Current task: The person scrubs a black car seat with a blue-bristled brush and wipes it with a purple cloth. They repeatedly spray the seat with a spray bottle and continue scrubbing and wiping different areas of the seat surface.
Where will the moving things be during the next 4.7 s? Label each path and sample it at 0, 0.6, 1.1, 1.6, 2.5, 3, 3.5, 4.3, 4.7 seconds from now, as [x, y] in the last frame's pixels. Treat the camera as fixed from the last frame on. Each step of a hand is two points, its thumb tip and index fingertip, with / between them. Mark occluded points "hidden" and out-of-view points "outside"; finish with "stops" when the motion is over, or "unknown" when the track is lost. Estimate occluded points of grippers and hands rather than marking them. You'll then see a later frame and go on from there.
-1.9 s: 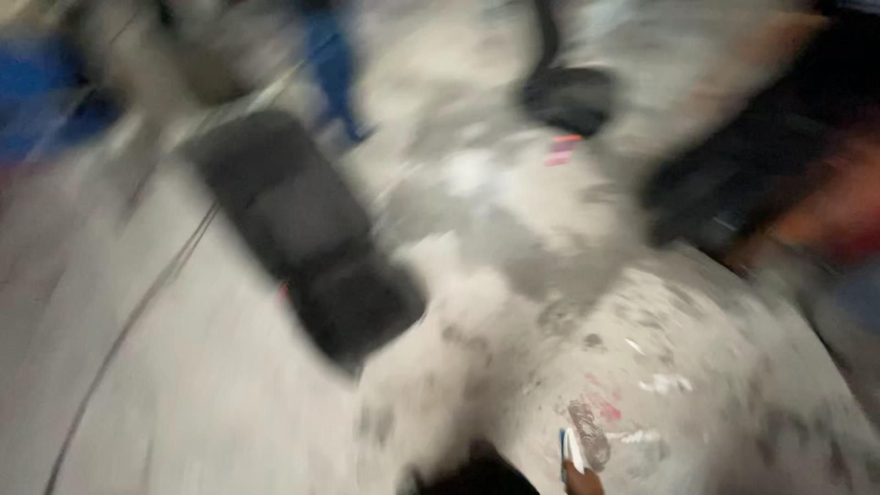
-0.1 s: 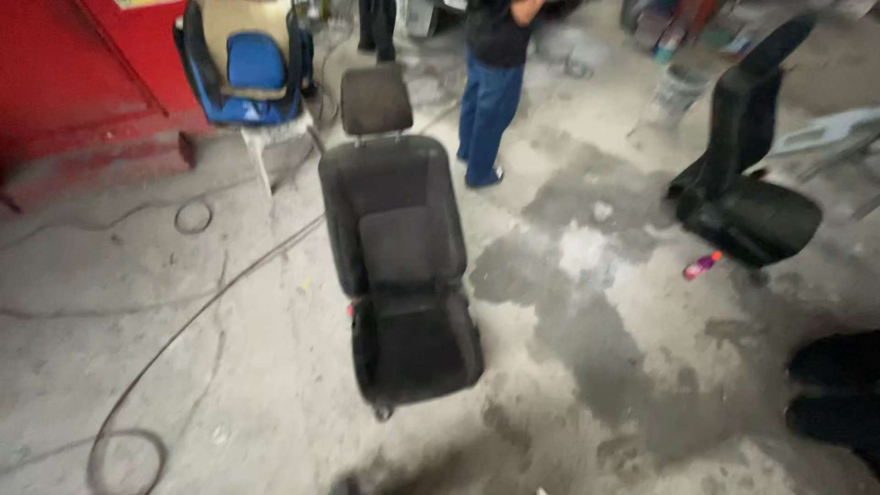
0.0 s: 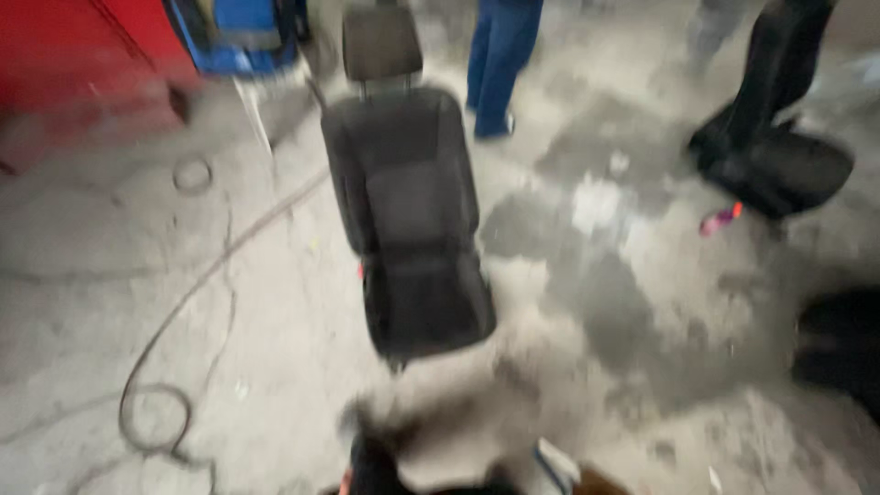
white scrub brush with blue bristles: [555, 463] [459, 378] [496, 295] [540, 348] [546, 355] [544, 359] [542, 360] [546, 365] [550, 368]
small black spray bottle: hidden [226, 402] [363, 333] [450, 290] [451, 319] [454, 327] [457, 340] [467, 363] [474, 379]
purple cloth: hidden [222, 436] [416, 348] [461, 307] [469, 332] hidden hidden hidden hidden
left hand: [355, 435]/[363, 472] [242, 369]/[240, 408] [415, 292]/[406, 328] [448, 270]/[444, 296] [452, 301]/[452, 326] [456, 312]/[459, 324] [461, 325]/[466, 340] [469, 347]/[470, 360] [477, 363]/[476, 377]
right hand: [553, 462]/[561, 469] [460, 376]/[473, 375] [492, 304]/[501, 308] [542, 346]/[549, 351] [547, 358]/[559, 365] [546, 361]/[557, 368] [544, 362]/[555, 369] [548, 368]/[560, 376] [550, 372]/[562, 379]

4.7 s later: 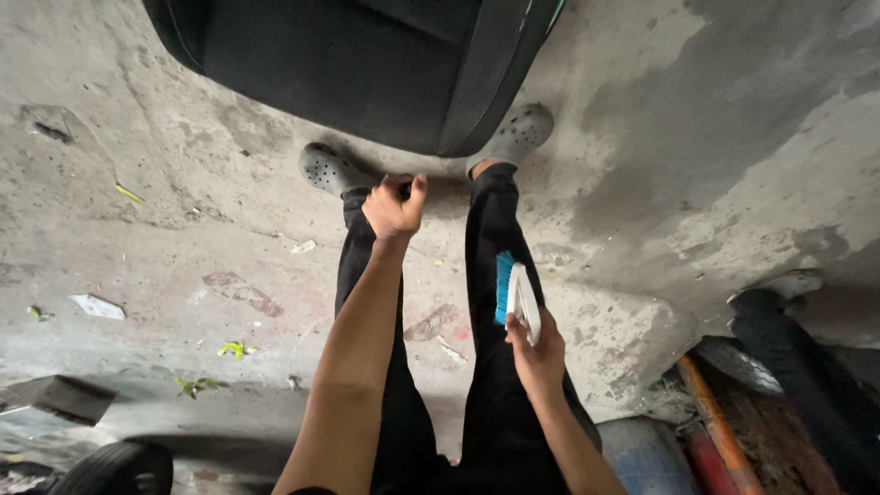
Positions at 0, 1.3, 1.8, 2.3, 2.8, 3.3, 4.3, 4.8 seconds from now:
white scrub brush with blue bristles: [517, 296] [545, 182] [603, 40] outside outside outside outside [531, 6]
small black spray bottle: [404, 191] hidden hidden [412, 217] [429, 219] [423, 220] stops
right hand: [508, 316]/[515, 321] [552, 191]/[567, 189] [592, 56]/[620, 44] outside outside outside outside [553, 60]/outside

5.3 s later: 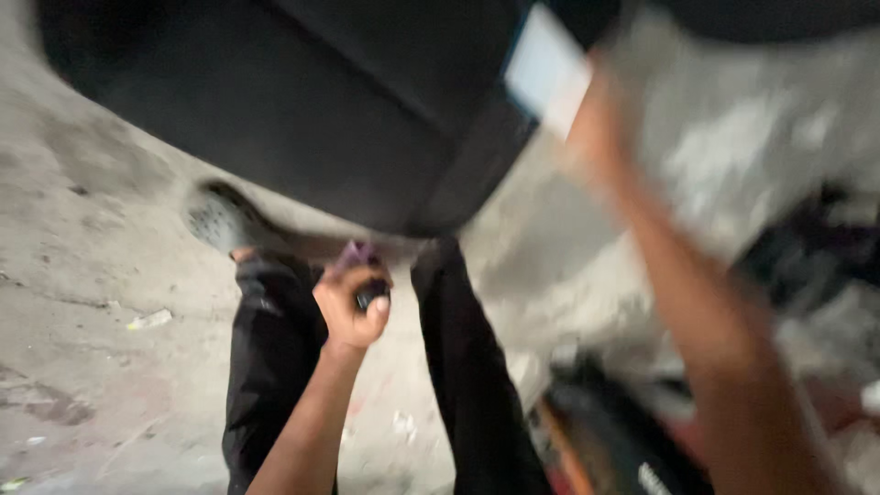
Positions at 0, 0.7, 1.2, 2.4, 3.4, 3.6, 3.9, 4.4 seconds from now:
white scrub brush with blue bristles: [547, 71] [492, 157] hidden hidden hidden [454, 192] hidden hidden
small black spray bottle: [370, 292] [334, 293] [327, 292] [354, 291] [298, 273] [287, 254] [269, 260] [268, 258]
purple cloth: [357, 257] [344, 269] [347, 277] [363, 269] [309, 250] [289, 226] [276, 232] [276, 232]
left hand: [395, 293]/[388, 283] [341, 296]/[354, 277] [320, 296]/[339, 275] [365, 291]/[360, 281] [292, 271]/[318, 261] [287, 253]/[316, 243] [271, 256]/[299, 249] [248, 260]/[293, 246]
right hand: [552, 123]/[590, 60] [517, 170]/[555, 115] unknown

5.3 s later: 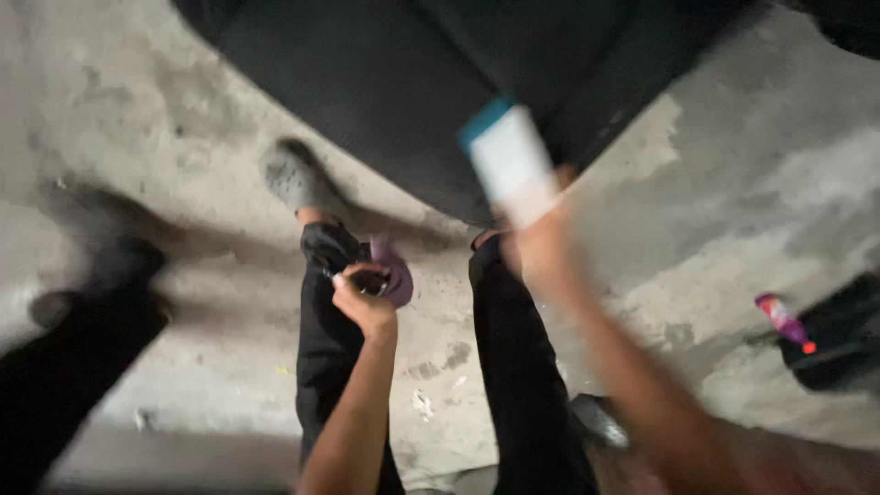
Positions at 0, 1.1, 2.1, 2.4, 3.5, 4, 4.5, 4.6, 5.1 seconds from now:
white scrub brush with blue bristles: [510, 162] outside [279, 129] outside hidden outside outside outside outside
small black spray bottle: [367, 282] [481, 289] [468, 288] [464, 287] [470, 280] [456, 261] stops
purple cloth: [392, 272] hidden [428, 266] [427, 264] [444, 259] [461, 304] [447, 260] [444, 251] [460, 297]
left hand: [333, 273]/[371, 263] [516, 294]/[491, 286] [503, 293]/[481, 282] [500, 291]/[469, 286] [502, 273]/[475, 285] [483, 247]/[474, 271] [485, 251]/[473, 274] [486, 249]/[471, 275] [479, 246]/[469, 269]
right hand: [518, 198]/[540, 165] [454, 47]/[471, 25] [353, 130]/[332, 79] outside outside outside outside [763, 2]/outside [760, 39]/outside

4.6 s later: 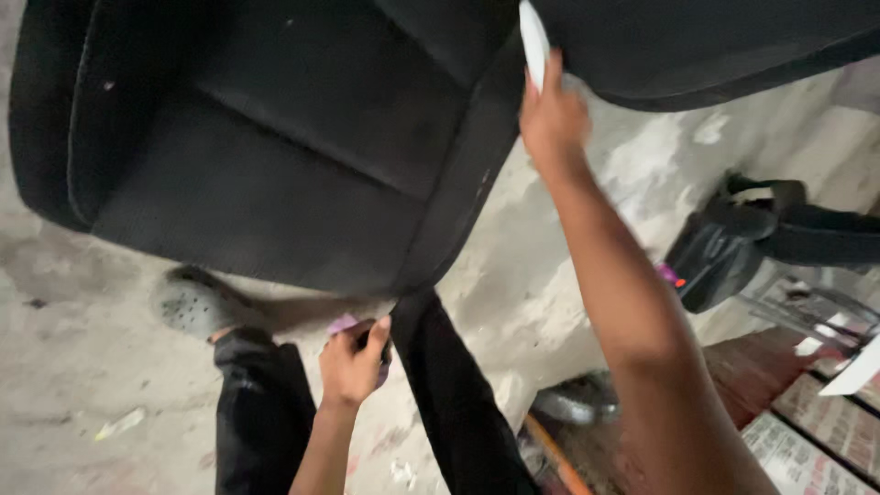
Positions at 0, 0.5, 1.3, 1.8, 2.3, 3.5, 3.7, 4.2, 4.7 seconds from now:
white scrub brush with blue bristles: [533, 44] [535, 55] [506, 97] [501, 110] [492, 116] [467, 102] [426, 119] [366, 181] [354, 212]
small black spray bottle: [364, 338] [362, 336] [368, 328] [365, 328] [363, 324] [229, 386] [231, 384] stops
purple cloth: [352, 330] [381, 364] [385, 359] [385, 355] [384, 354] [238, 347] [246, 353] [246, 346] [241, 334]
left hand: [389, 316]/[385, 341] [382, 314]/[382, 334] [384, 302]/[391, 311] [381, 301]/[393, 320] [383, 299]/[391, 318] [220, 403]/[243, 360] [213, 403]/[247, 358] [195, 390]/[246, 351] [209, 396]/[252, 349]
right hand: [521, 79]/[544, 55] [529, 102]/[549, 71] [505, 157]/[517, 126] [513, 103]/[525, 88] [515, 126]/[527, 98] [461, 155]/[472, 132] [439, 145]/[454, 119] [411, 182]/[427, 149] [390, 198]/[406, 168]

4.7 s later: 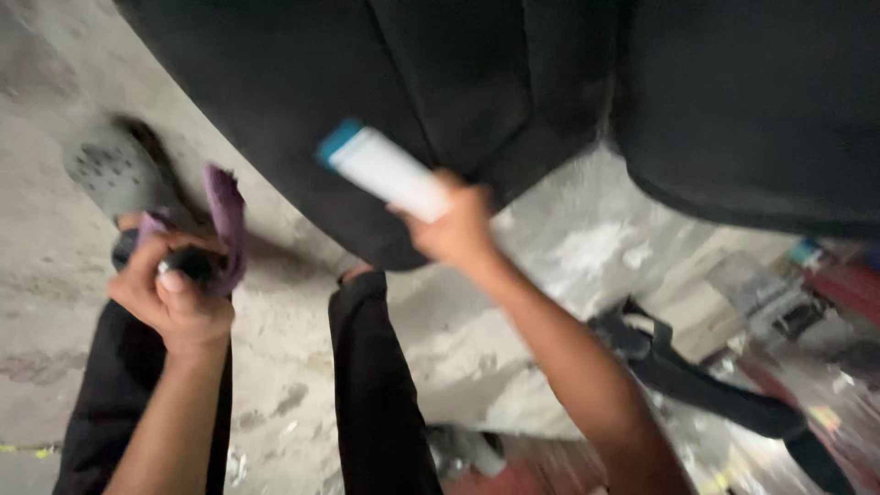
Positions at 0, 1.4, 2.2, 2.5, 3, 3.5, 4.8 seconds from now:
white scrub brush with blue bristles: [382, 169] [243, 182] outside outside outside outside hidden
small black spray bottle: [188, 268] outside outside outside hidden hidden hidden
purple cloth: [223, 227] outside outside outside outside outside hidden
left hand: [168, 275]/[213, 250] outside outside outside unknown
right hand: [425, 174]/[452, 156] [269, 222]/[274, 191] outside outside outside outside unknown

